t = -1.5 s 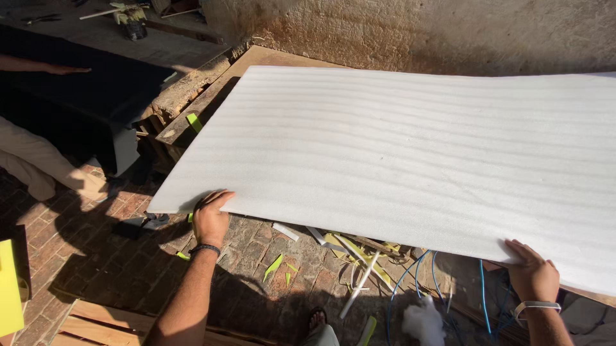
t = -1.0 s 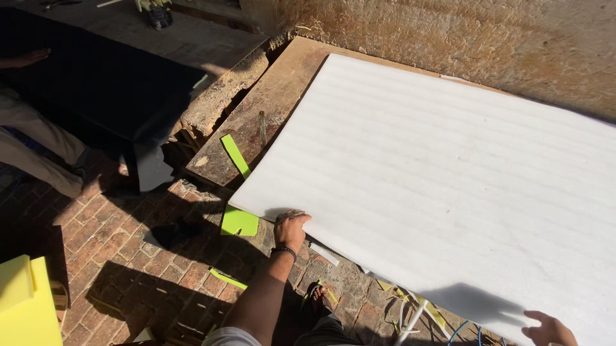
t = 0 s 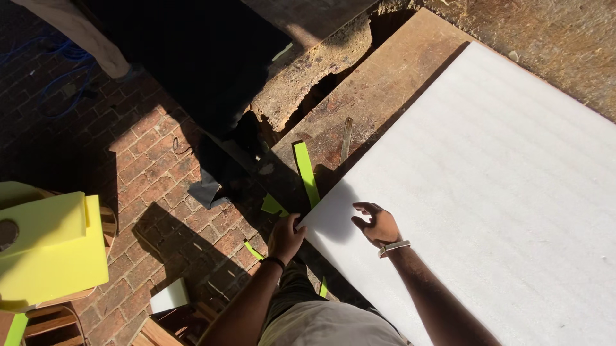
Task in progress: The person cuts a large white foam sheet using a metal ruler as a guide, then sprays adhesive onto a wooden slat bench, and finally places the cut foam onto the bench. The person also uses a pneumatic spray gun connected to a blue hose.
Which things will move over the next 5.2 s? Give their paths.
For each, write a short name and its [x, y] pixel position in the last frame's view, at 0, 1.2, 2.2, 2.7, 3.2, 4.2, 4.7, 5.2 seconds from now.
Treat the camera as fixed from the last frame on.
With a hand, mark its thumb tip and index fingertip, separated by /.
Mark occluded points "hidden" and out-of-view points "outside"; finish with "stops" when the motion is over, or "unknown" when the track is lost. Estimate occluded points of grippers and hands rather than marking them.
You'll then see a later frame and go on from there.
large white foam sheet: [491, 207] [579, 183] stops
thin metal ruler blade: [346, 142] [347, 149] [313, 122] [229, 245] [209, 315] outside [215, 345] [214, 341]
left hand: [306, 226]/[300, 217] [256, 256]/[257, 254] [230, 307]/[231, 305] outside outside outside outside outside
right hand: [354, 220]/[354, 206] [340, 164]/[351, 161] [309, 132]/[309, 125] [219, 248]/[212, 247] [209, 332]/[214, 328] outside outside outside

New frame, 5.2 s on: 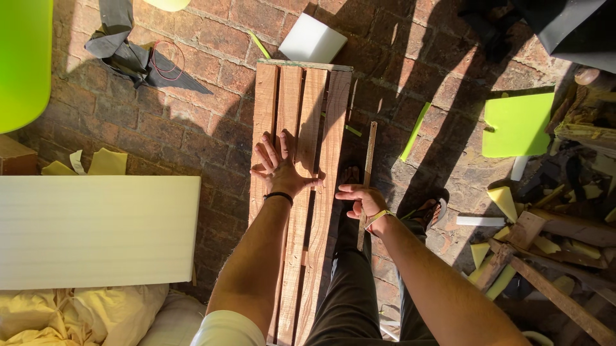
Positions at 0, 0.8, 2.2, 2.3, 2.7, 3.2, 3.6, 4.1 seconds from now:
thin metal ruler blade: [367, 185] outside outside outside outside outside outside outside
left hand: [323, 184]/[281, 135] [599, 300]/outside outside outside outside outside outside outside
right hand: [350, 194]/[342, 189] outside outside outside outside outside outside outside

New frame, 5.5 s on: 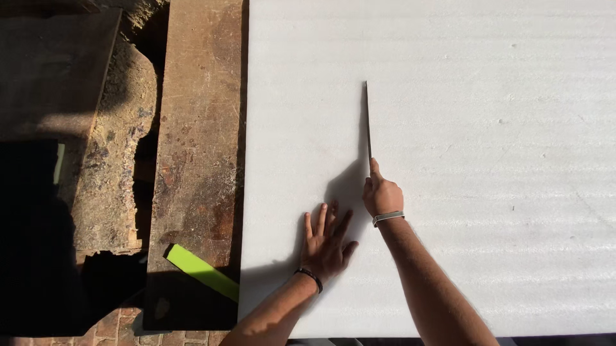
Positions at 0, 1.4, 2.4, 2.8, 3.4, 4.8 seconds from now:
white foam strip: hidden [290, 196] [164, 310] [293, 255] [339, 226] [331, 243]
thin metal ruler blade: [369, 130] [415, 242] [408, 232] [403, 232] [431, 275] [342, 241]
left hand: [354, 244]/[348, 212] [258, 335]/[286, 314] outside outside outside outside
right hand: [369, 182]/[375, 161] [409, 289]/[402, 284] [407, 271]/[400, 271] [408, 270]/[402, 268] [430, 324]/[428, 319] [362, 275]/[362, 269]

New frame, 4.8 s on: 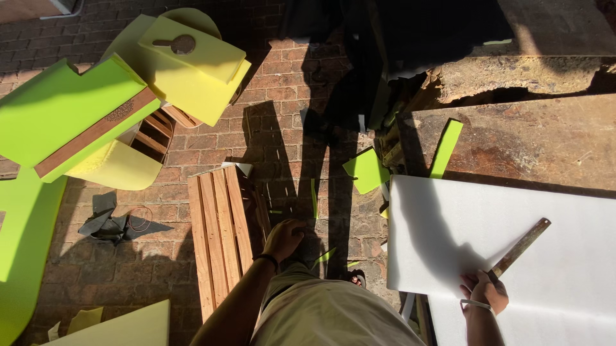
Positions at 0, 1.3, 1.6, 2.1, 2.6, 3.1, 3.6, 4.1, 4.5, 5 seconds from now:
left hand: [302, 233]/[303, 222] [230, 179]/[230, 174] [226, 189]/[223, 188] [241, 230]/[236, 233] [213, 219]/[206, 222] [227, 267]/[224, 271] [238, 311]/[237, 315] [230, 322]/[231, 327] [217, 315]/[217, 318] [205, 322]/[205, 321]
right hand: [481, 271]/[481, 272] [325, 158]/[330, 157] [306, 134]/[308, 133] [264, 127]/[263, 128] [277, 125]/[277, 127] [234, 166]/[234, 168] [228, 209]/[231, 211] [211, 206]/[214, 209] [196, 200]/[198, 203] [173, 218]/[175, 219]

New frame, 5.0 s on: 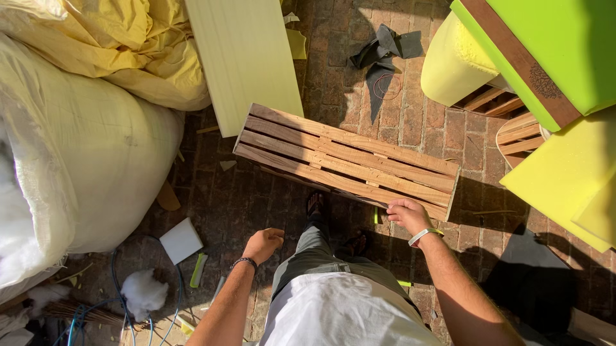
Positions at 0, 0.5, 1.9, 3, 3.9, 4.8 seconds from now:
left hand: [281, 239]/[282, 231] [276, 187]/[277, 182] [335, 201]/[332, 197] [462, 162]/[455, 159] [468, 167]/[456, 168] [413, 201]/[406, 201]
right hand: [394, 207]/[391, 204] [399, 205]/[397, 204] [486, 234]/[483, 230] outside/[609, 198] [596, 87]/[585, 89] [506, 116]/[497, 118]

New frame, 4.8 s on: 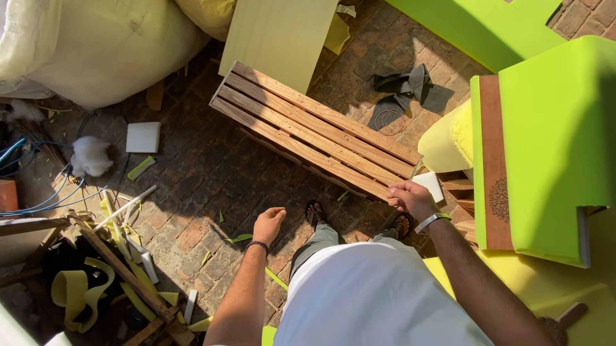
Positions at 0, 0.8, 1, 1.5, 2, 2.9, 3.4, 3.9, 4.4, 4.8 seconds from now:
left hand: [284, 211]/[283, 209] [281, 198]/[283, 198] [291, 195]/[293, 195] [310, 181]/[311, 181] [307, 190]/[308, 190] [301, 192]/[303, 193] [303, 194]/[304, 195] [306, 195]/[308, 195] [325, 204]/[326, 205] [336, 192]/[337, 192]
right hand: [394, 191]/[390, 189] [384, 192]/[379, 192] [400, 185]/[396, 186] [421, 188]/[414, 188] [418, 185]/[411, 186] [410, 184]/[405, 186] [412, 187]/[407, 191] [415, 189]/[410, 191] [433, 202]/[427, 204] [448, 214]/[444, 215]

